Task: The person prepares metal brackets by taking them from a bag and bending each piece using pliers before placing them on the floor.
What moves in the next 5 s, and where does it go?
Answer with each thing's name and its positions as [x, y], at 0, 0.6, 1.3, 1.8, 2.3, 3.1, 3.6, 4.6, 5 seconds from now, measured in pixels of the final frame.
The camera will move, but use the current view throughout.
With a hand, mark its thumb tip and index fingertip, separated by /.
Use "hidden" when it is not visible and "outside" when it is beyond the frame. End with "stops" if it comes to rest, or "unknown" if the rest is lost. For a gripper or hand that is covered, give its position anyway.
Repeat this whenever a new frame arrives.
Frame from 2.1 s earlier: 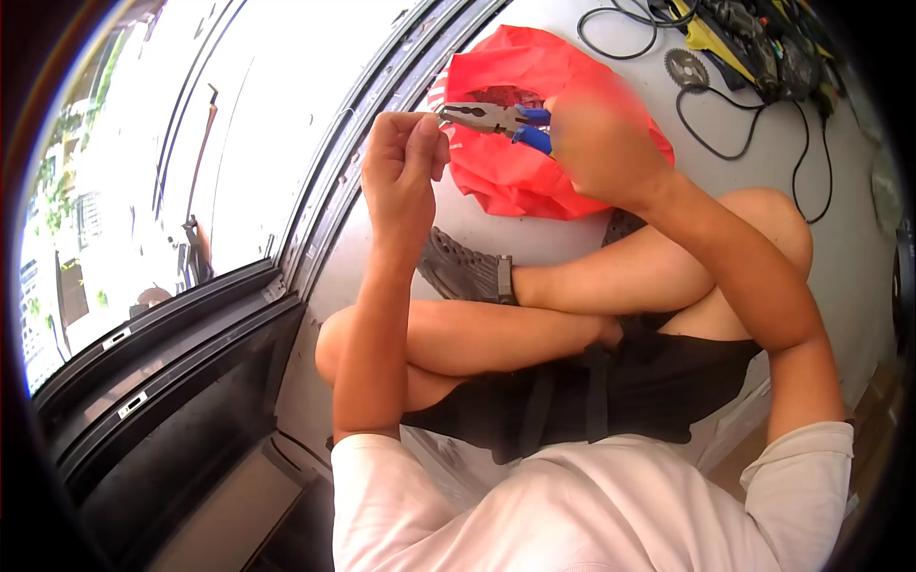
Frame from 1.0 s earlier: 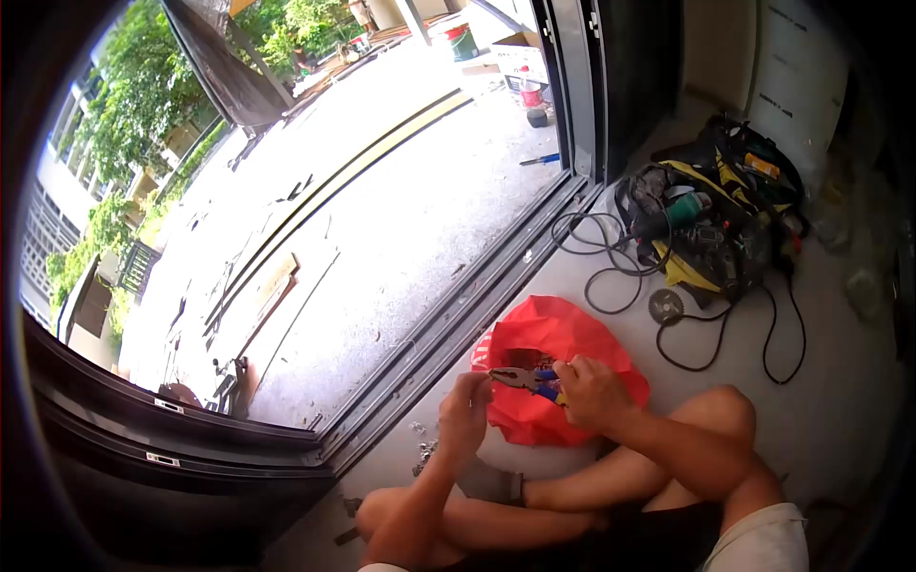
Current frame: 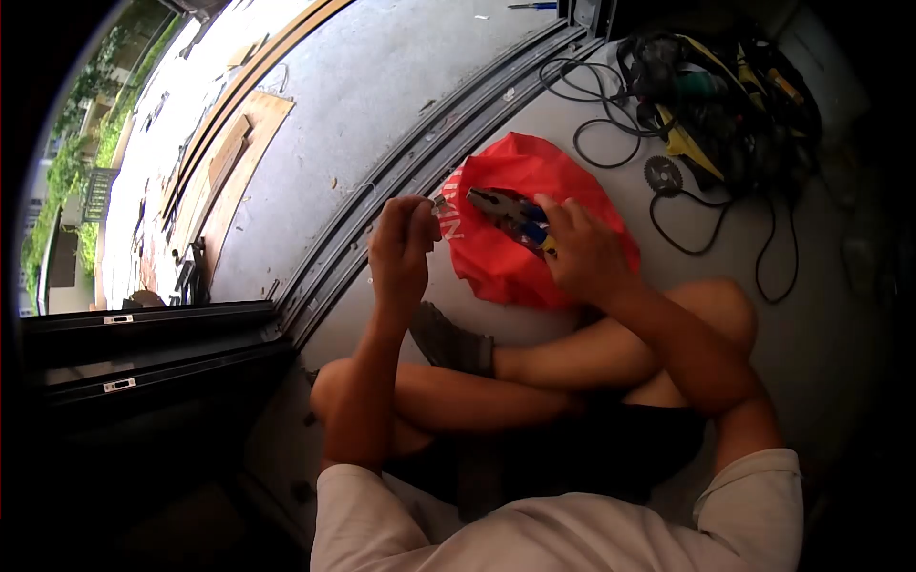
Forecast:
blue and yellow pliers: [524, 220] [511, 225] [511, 233] [506, 226] [505, 220] [510, 223] [507, 230] [516, 242] [516, 233]
small metal bracket: [438, 206] [448, 206] [455, 212] [452, 209] [450, 204] [446, 201] [451, 204] [467, 220] [457, 206]
left hand: [422, 206]/[427, 208] [446, 215]/[445, 215] [448, 220]/[449, 221] [445, 210]/[446, 215] [442, 203]/[446, 209] [433, 200]/[440, 206] [440, 203]/[444, 210] [463, 218]/[457, 222] [449, 204]/[451, 212]
right hand: [551, 243]/[543, 196] [545, 244]/[529, 197] [547, 252]/[538, 220] [536, 247]/[538, 228] [541, 244]/[532, 211] [530, 254]/[526, 215] [525, 258]/[522, 221] [535, 269]/[539, 240] [532, 254]/[539, 223]

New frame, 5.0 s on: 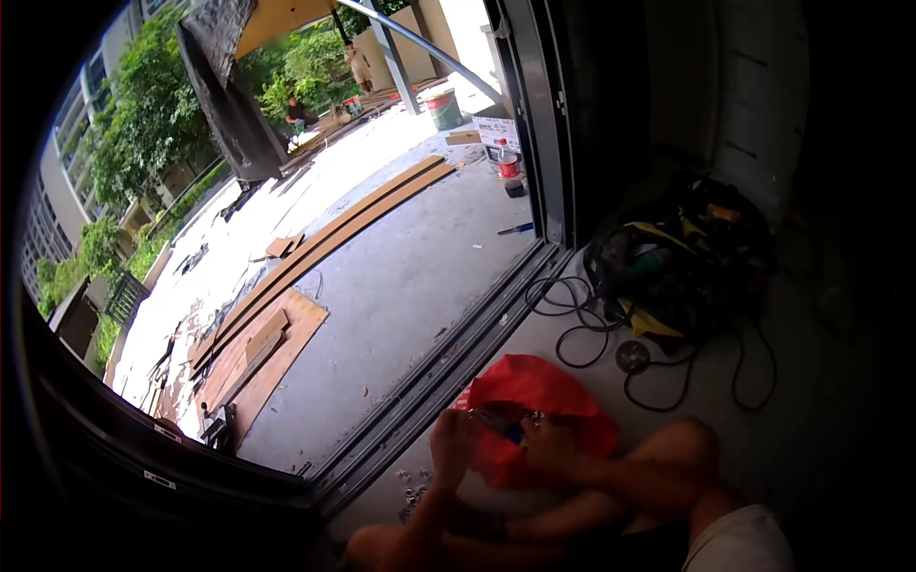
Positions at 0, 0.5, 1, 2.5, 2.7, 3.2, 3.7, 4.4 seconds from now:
blue and yellow pliers: [511, 430] [516, 422] [514, 461] [507, 429] [505, 424] [505, 427] [507, 435] [506, 439]
small metal bracket: [467, 415] [448, 411] [441, 406] [451, 411] [454, 411] [463, 420] stops
left hand: [461, 414]/[463, 419] [440, 409]/[440, 411] [439, 411]/[432, 403] [449, 423]/[444, 416] [451, 423]/[447, 417] [465, 427]/[460, 425] [467, 431]/[459, 434] [465, 430]/[465, 432]
right hand: [524, 443]/[527, 421] [523, 439]/[531, 423] [511, 472]/[514, 464] [519, 453]/[519, 436] [519, 447]/[516, 420] [530, 446]/[511, 410] [526, 447]/[521, 417] [525, 454]/[525, 430]

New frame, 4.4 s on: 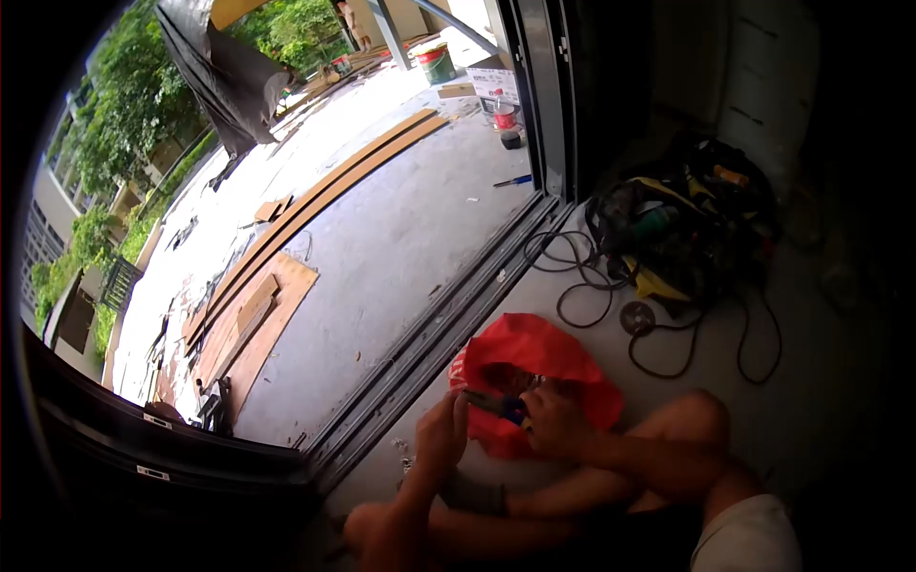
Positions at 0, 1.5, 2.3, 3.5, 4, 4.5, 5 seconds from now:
blue and yellow pliers: [507, 408] [495, 411] [508, 413] [542, 331] [528, 357] [515, 375] [513, 379]
small metal bracket: hidden hidden hidden hidden [483, 389] [465, 382] [465, 379]
left hand: [463, 400]/[462, 401] [453, 406]/[468, 411] [425, 379]/[432, 394] [516, 381]/[517, 376] [471, 379]/[484, 380] [457, 384]/[462, 381] [465, 385]/[464, 381]
right hand: [527, 424]/[527, 398] [513, 418]/[515, 410] [530, 433]/[527, 414] [548, 362]/[554, 362] [533, 382]/[532, 376] [536, 393]/[523, 359] [545, 384]/[528, 356]

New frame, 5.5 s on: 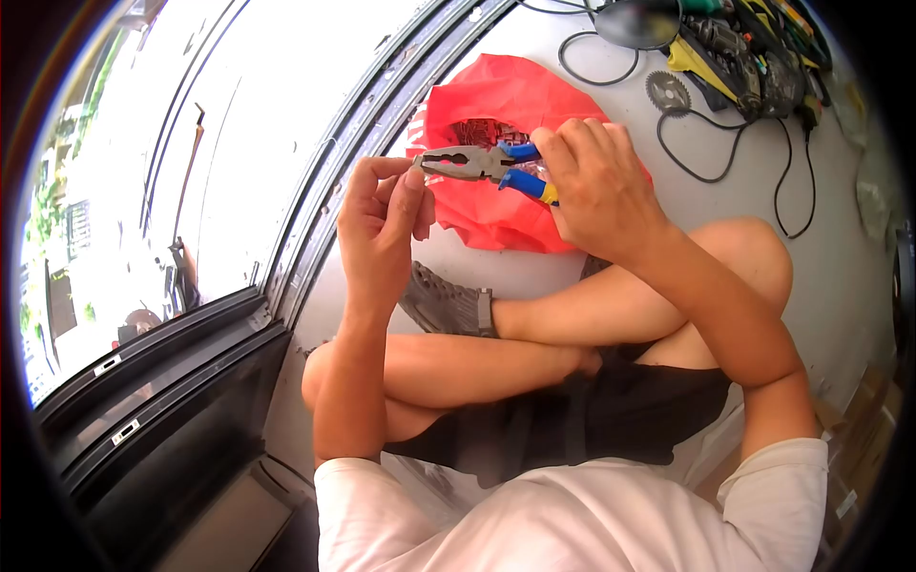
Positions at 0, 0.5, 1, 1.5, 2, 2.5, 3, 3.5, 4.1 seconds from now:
blue and yellow pliers: [502, 164] [507, 171] [497, 169] [499, 178] [508, 157] [491, 187] [499, 195] stops
small metal bracket: [418, 162] [423, 165] [419, 161] [405, 171] [391, 174] [332, 168] [388, 171] [414, 175] [419, 174]
left hand: [416, 169]/[418, 170] [418, 175]/[423, 177] [415, 162]/[422, 174] [381, 158]/[409, 160] [373, 161]/[410, 134] [333, 165]/[336, 156] [386, 178]/[371, 155] [424, 178]/[402, 166] [424, 182]/[409, 176]
right hand: [554, 172]/[550, 145] [551, 176]/[557, 166] [534, 183]/[544, 179] [536, 194]/[519, 169] [516, 203]/[517, 185] [505, 239]/[499, 232] [516, 246]/[508, 230] [527, 229]/[509, 176] [532, 227]/[507, 168]

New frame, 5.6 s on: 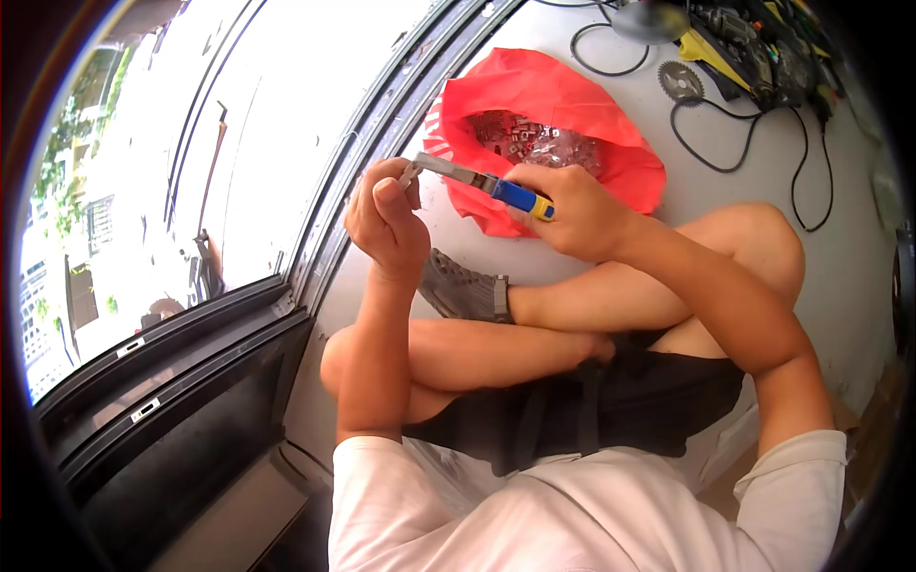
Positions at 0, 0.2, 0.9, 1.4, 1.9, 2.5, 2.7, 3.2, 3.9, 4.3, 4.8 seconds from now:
blue and yellow pliers: [495, 187] [501, 179] [539, 110] [577, 52] [566, 59] [558, 74] [556, 87] [525, 131] [527, 133] [517, 151] [521, 174]
small metal bracket: [409, 173] [407, 179] [394, 238] hidden hidden hidden hidden hidden hidden hidden hidden
small metal bracket: hidden hidden hidden hidden hidden [496, 146] [478, 145] [427, 143] [436, 141] [429, 154] [442, 160]
left hand: [380, 175]/[411, 167] [365, 179]/[410, 173] [395, 234]/[397, 231] [510, 143]/[512, 135] [507, 147]/[508, 139] [498, 138]/[493, 136] [469, 132]/[479, 137] [408, 147]/[432, 118] [444, 155]/[438, 131] [433, 159]/[423, 147] [424, 181]/[434, 146]
right hand: [510, 214]/[507, 192] [509, 235]/[513, 230] [552, 155]/[562, 154] [572, 101]/[571, 106] [564, 109]/[566, 113] [557, 122]/[558, 126] [557, 135]/[559, 136] [541, 178]/[541, 171] [544, 168]/[541, 145] [547, 182]/[536, 143] [549, 179]/[529, 136]

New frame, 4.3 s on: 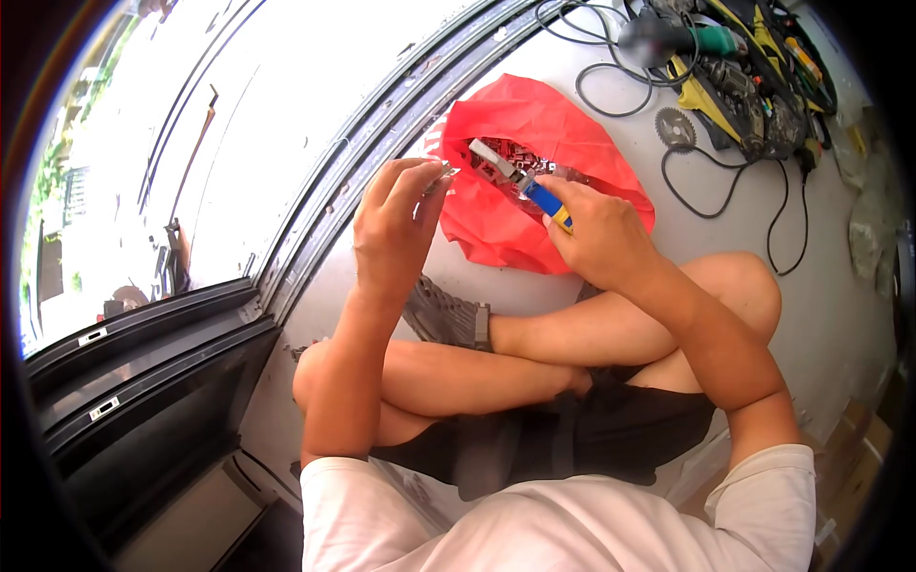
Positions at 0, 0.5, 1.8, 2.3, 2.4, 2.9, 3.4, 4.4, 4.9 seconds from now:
blue and yellow pliers: [525, 184] [528, 208] [526, 194] [519, 193] [520, 194] [517, 195] stops
left hand: [445, 182]/[439, 168] [430, 202]/[447, 168] [435, 173]/[443, 181] [435, 183]/[438, 191] [437, 184]/[439, 192] [434, 181]/[438, 196] [427, 168]/[431, 183] [420, 165]/[429, 179] [420, 166]/[434, 179]
right hand: [552, 219]/[544, 178] [554, 216]/[541, 171] [566, 215]/[557, 178] [567, 206]/[561, 166] [567, 207]/[561, 167] [559, 209]/[557, 181] [553, 214]/[534, 182] [546, 218]/[532, 171] [543, 222]/[530, 170]

